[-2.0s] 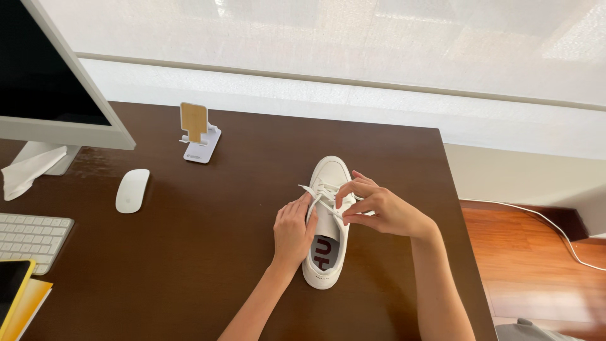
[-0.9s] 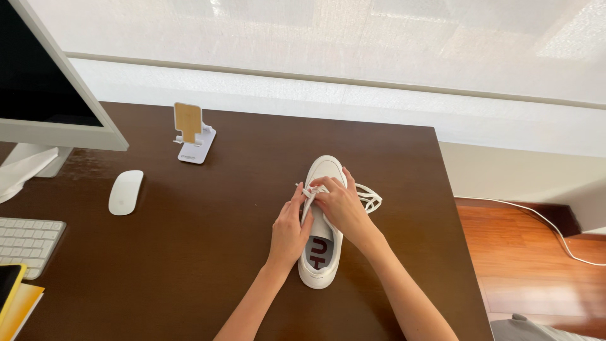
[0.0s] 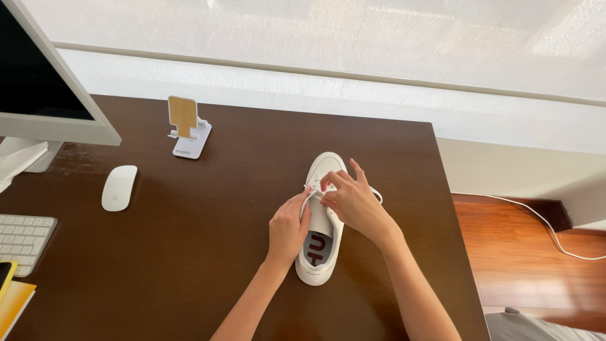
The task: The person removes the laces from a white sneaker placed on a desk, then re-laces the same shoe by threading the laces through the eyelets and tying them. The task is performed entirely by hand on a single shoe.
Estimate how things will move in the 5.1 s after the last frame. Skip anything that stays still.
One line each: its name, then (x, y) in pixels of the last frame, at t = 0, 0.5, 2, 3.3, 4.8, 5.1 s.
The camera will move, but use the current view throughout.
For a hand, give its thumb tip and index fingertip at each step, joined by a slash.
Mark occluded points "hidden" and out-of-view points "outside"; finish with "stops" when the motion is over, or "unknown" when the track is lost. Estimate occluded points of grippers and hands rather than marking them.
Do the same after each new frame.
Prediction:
white shoelace: (321, 190) (341, 194) (355, 199) (362, 200) (313, 189) (312, 188)
left hand: (307, 203)/(308, 189) (306, 202)/(307, 188) (305, 205)/(308, 188) (320, 215)/(312, 224) (308, 202)/(308, 199) (306, 203)/(308, 194)
right hand: (322, 202)/(326, 205) (322, 198)/(318, 197) (371, 188)/(369, 178) (460, 158)/(455, 164) (319, 192)/(315, 184) (318, 192)/(311, 182)

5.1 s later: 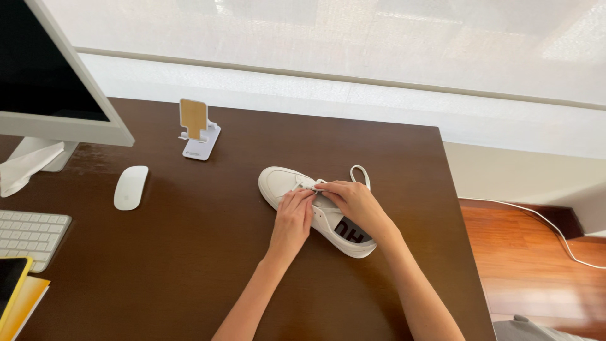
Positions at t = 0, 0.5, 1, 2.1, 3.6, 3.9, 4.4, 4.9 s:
white shoelace: (317, 189) (318, 190) (311, 192) (316, 192) (309, 198) (303, 196) (312, 197) (314, 195)
left hand: (312, 203)/(313, 195) (308, 201)/(313, 199) (299, 196)/(304, 195) (308, 201)/(317, 202) (288, 194)/(292, 202) (274, 183)/(275, 183) (307, 201)/(307, 196) (296, 208)/(307, 195)

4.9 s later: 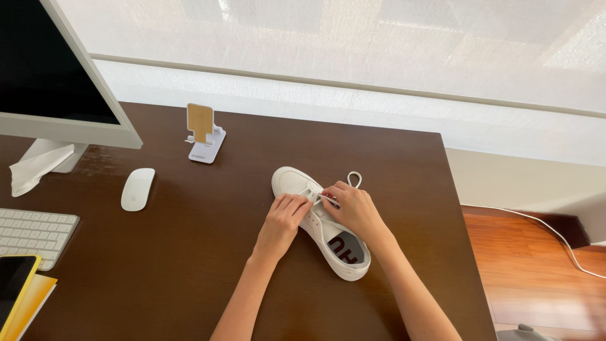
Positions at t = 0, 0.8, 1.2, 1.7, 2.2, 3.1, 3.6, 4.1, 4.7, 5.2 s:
white shoelace: (316, 200) (298, 201) (314, 198) (315, 197) (316, 200) (316, 197) (315, 199) (314, 199) (302, 198) (316, 197)
left hand: (299, 212)/(310, 200) (266, 184)/(271, 182) (311, 204)/(309, 198) (296, 212)/(310, 198) (312, 212)/(315, 204) (313, 207)/(310, 199) (312, 207)/(310, 203) (305, 204)/(307, 205) (289, 201)/(290, 196) (314, 206)/(314, 203)

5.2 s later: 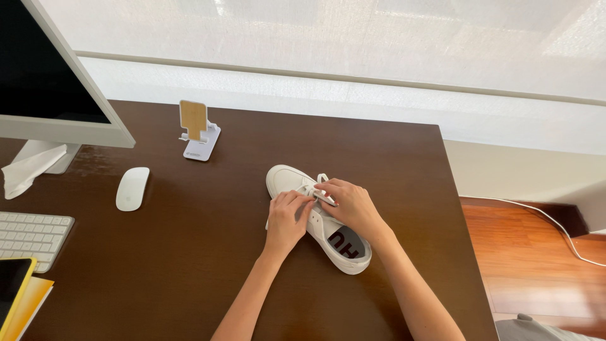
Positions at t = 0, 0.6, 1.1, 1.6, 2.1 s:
white shoelace: (313, 194) (311, 197) (301, 198) (309, 197) (303, 200)
left hand: (312, 204)/(312, 201) (303, 204)/(305, 203) (279, 190)/(283, 195) (308, 204)/(309, 198) (305, 218)/(318, 213)

